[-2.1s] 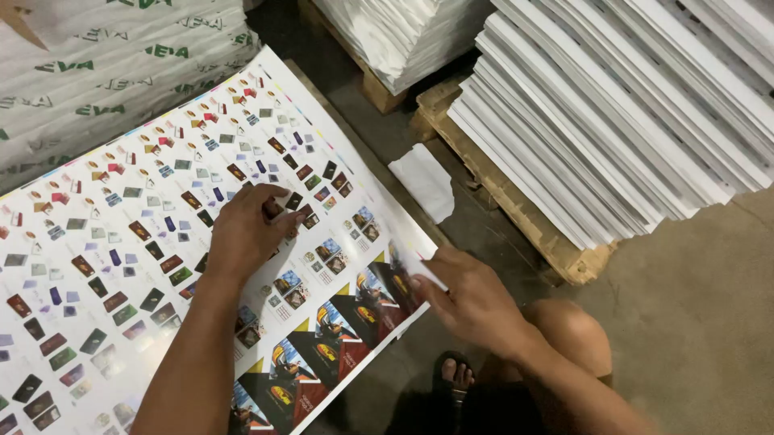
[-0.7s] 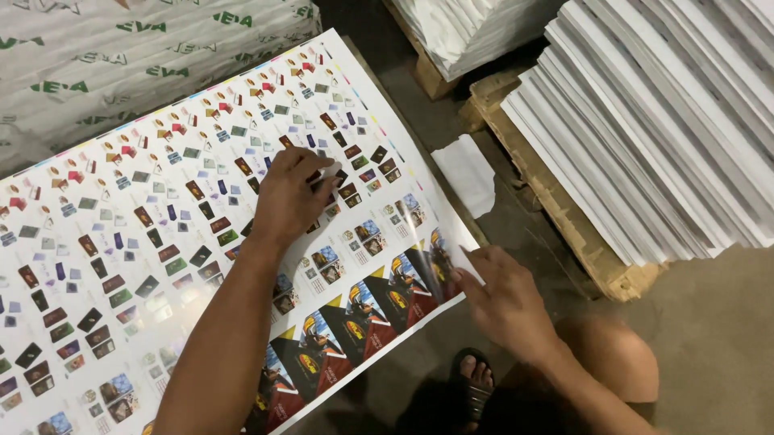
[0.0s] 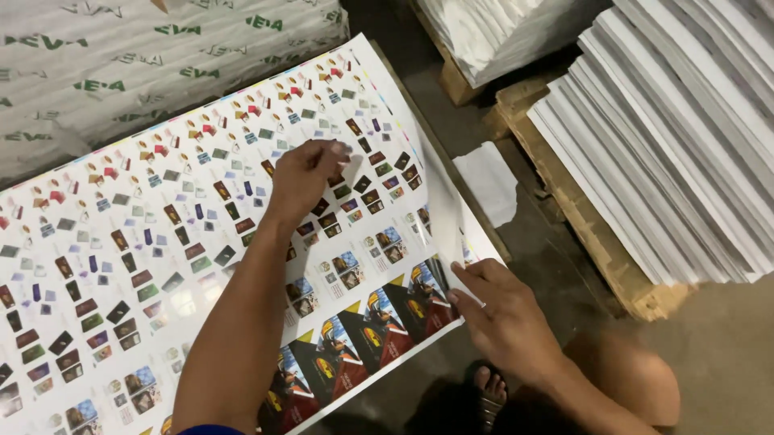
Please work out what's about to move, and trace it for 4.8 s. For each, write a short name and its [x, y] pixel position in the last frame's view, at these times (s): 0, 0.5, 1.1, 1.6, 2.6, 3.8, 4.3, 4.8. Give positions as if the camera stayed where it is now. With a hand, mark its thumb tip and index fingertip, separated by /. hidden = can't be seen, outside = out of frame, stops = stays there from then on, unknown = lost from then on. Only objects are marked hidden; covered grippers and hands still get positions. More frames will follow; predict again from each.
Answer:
stack of large printed sheets: [236, 242] [232, 254] [236, 241] [227, 258] [237, 268] [218, 257] [212, 269] [214, 270]
left hand: [335, 150]/[343, 150] [278, 115]/[347, 124] [313, 118]/[355, 135] [303, 120]/[356, 135] [358, 129]/[364, 164] [341, 113]/[340, 130] [354, 121]/[331, 124] [359, 122]/[331, 126]
right hand: [458, 298]/[452, 272] [449, 328]/[434, 298] [486, 289]/[497, 274] [463, 327]/[441, 300] [489, 291]/[494, 272] [467, 325]/[456, 290] [465, 325]/[456, 292] [469, 322]/[461, 288]

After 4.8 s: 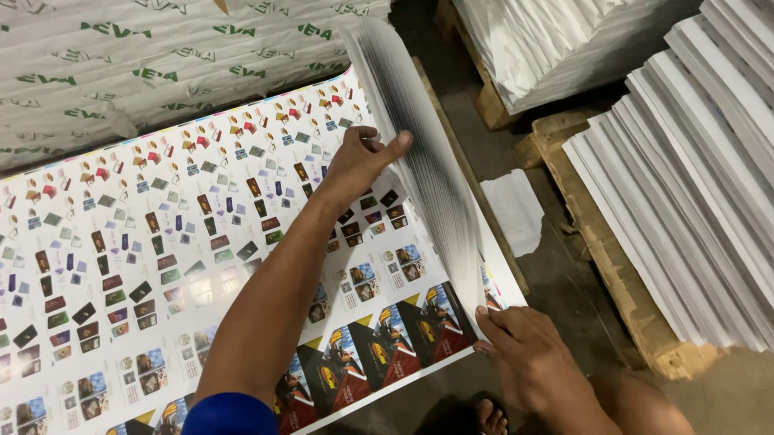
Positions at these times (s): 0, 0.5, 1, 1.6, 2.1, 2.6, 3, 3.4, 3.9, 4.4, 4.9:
stack of large printed sheets: [242, 260] [240, 266] [246, 260] [256, 253] [257, 252] [261, 255] [261, 256] [260, 248] stops
left hand: [402, 137]/[372, 135] [406, 135]/[379, 140] [412, 137]/[383, 141] [418, 139]/[388, 139] [415, 142]/[389, 133] [400, 161]/[364, 85] [396, 152]/[398, 127] [391, 116]/[392, 134] [406, 130]/[391, 133] [407, 132]/[390, 131] [393, 137]/[383, 133]
right hand: [481, 351]/[478, 315] [482, 353]/[479, 319] [483, 352]/[480, 318] [487, 353]/[487, 317] [489, 348]/[488, 314] [507, 329]/[511, 337] [527, 320]/[539, 330] [471, 355]/[461, 324] [474, 358]/[462, 324] [475, 357]/[465, 321] [465, 354]/[463, 322]

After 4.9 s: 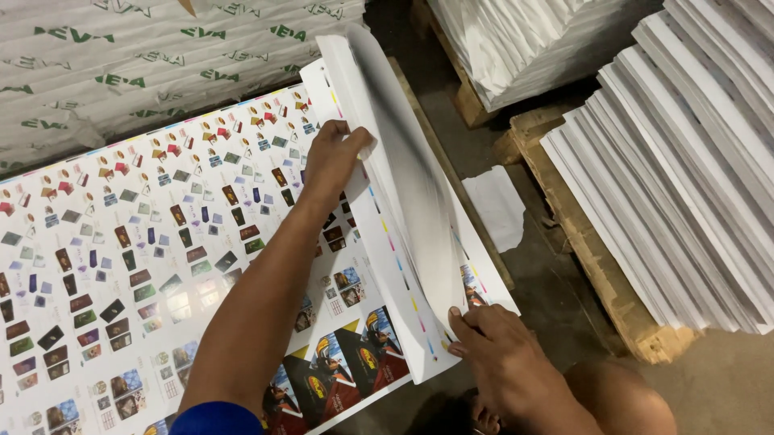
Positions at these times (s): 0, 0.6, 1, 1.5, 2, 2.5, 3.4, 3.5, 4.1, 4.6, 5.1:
left hand: [366, 138]/[356, 134] [355, 135]/[367, 112] [359, 109]/[356, 121] [372, 116]/[353, 118] [371, 125]/[349, 117] [358, 134]/[373, 108] [380, 111]/[364, 114] [381, 111]/[364, 113] [379, 113]/[364, 115] [370, 132]/[340, 109] [358, 99]/[376, 116]
right hand: [454, 349]/[449, 317] [490, 328]/[488, 309] [456, 350]/[448, 321] [461, 348]/[448, 319] [471, 344]/[459, 312] [475, 327]/[482, 316] [464, 347]/[460, 314] [467, 346]/[460, 313] [465, 345]/[460, 314] [454, 353]/[454, 318] [482, 341]/[467, 332]

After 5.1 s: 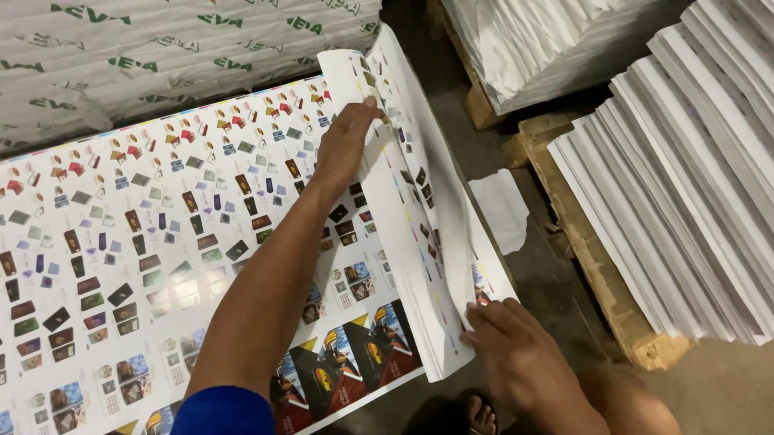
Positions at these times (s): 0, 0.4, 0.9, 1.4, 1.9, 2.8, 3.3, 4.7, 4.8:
left hand: [368, 103]/[383, 121] [394, 114]/[379, 120] [394, 117]/[378, 119] [380, 128]/[379, 120] [367, 136]/[333, 74] [394, 117]/[376, 119] stops
right hand: [480, 348]/[465, 338] [460, 353]/[455, 325] [460, 352]/[458, 325] [458, 354]/[458, 324] [490, 313]/[508, 324] [467, 356]/[459, 336] [462, 353]/[460, 324] stops

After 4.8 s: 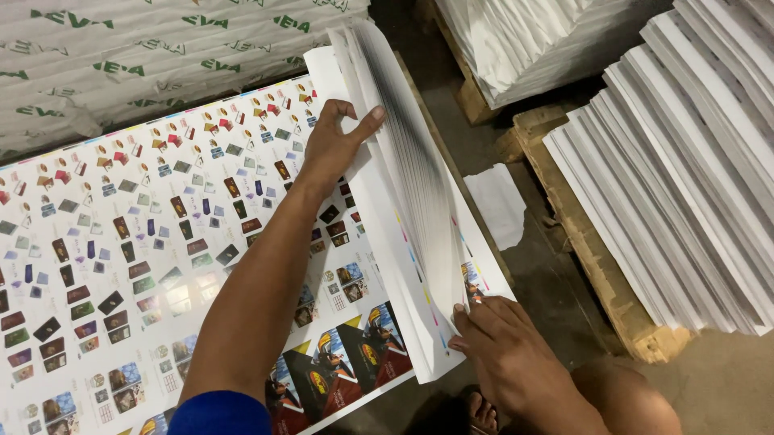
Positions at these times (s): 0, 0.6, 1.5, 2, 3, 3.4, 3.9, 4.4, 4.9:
left hand: [377, 113]/[355, 118] [379, 113]/[358, 119] [356, 132]/[344, 78] [370, 105]/[359, 122] [378, 114]/[361, 122] [376, 119]/[352, 118] [360, 102]/[374, 106] [384, 108]/[366, 115] [386, 114]/[364, 114]
right hand: [456, 347]/[452, 317] [456, 351]/[452, 327] [484, 307]/[507, 318] [467, 355]/[453, 343] [454, 347]/[452, 319] [446, 355]/[446, 323] [466, 335]/[463, 309] [459, 349]/[454, 336] [461, 348]/[453, 332]

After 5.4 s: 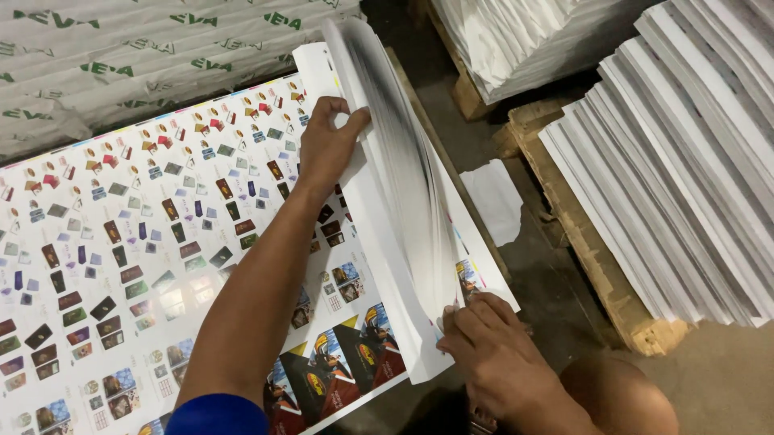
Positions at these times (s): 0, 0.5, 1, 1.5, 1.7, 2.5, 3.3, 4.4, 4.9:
left hand: [364, 115]/[351, 116] [348, 131]/[365, 108] [372, 105]/[356, 127] [377, 110]/[357, 125] [375, 110]/[357, 123] [362, 129]/[329, 93] [368, 104]/[352, 125] [367, 125]/[354, 120] [356, 131]/[369, 109]
right hand: [456, 362]/[444, 345] [474, 311]/[479, 286] [457, 346]/[450, 337] [451, 343]/[449, 315] [453, 346]/[449, 320] [485, 306]/[502, 319] [460, 344]/[450, 341] [455, 357]/[446, 346] [476, 314]/[479, 294]

